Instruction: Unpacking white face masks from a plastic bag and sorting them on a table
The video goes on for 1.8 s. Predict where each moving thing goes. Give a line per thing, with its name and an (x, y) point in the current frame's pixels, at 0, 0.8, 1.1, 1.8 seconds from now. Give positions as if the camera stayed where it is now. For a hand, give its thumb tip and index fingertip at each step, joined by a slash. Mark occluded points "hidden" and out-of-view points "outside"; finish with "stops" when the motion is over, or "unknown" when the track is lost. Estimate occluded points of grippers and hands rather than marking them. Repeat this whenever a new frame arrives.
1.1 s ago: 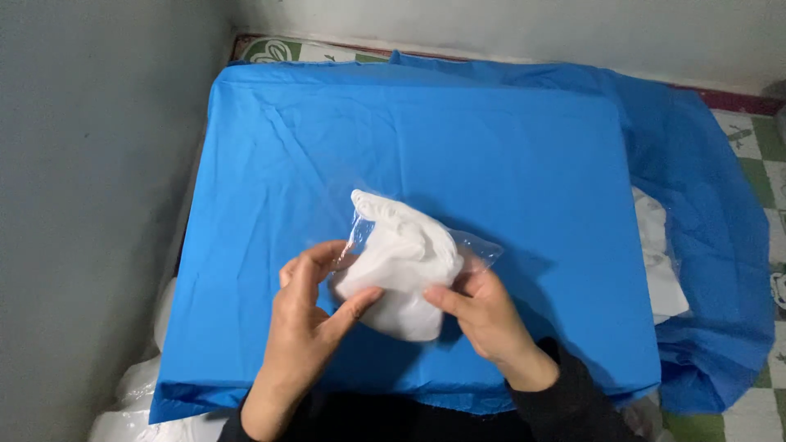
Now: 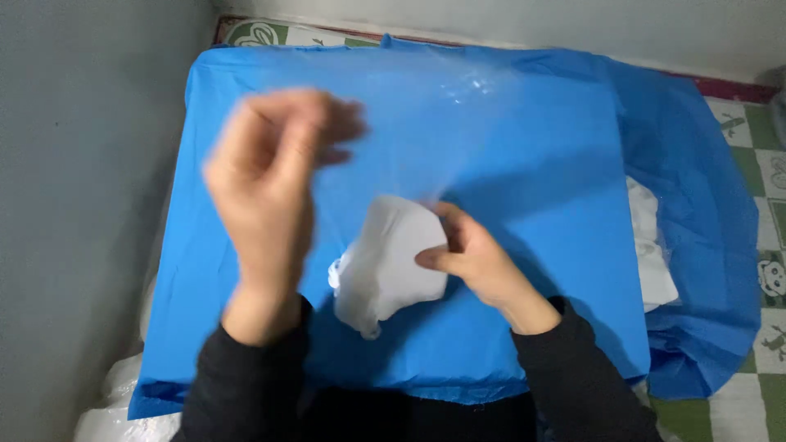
stack of white face masks: (388, 263) (556, 155) (554, 162) (558, 163)
clear plastic bag: (399, 135) (281, 146) (267, 141) (267, 141)
left hand: (316, 110)/(323, 115) (295, 196)/(293, 132) (234, 179)/(262, 122) (387, 195)/(399, 174)
right hand: (423, 256)/(420, 206) (593, 176)/(592, 133) (592, 172)/(605, 140) (593, 170)/(609, 147)

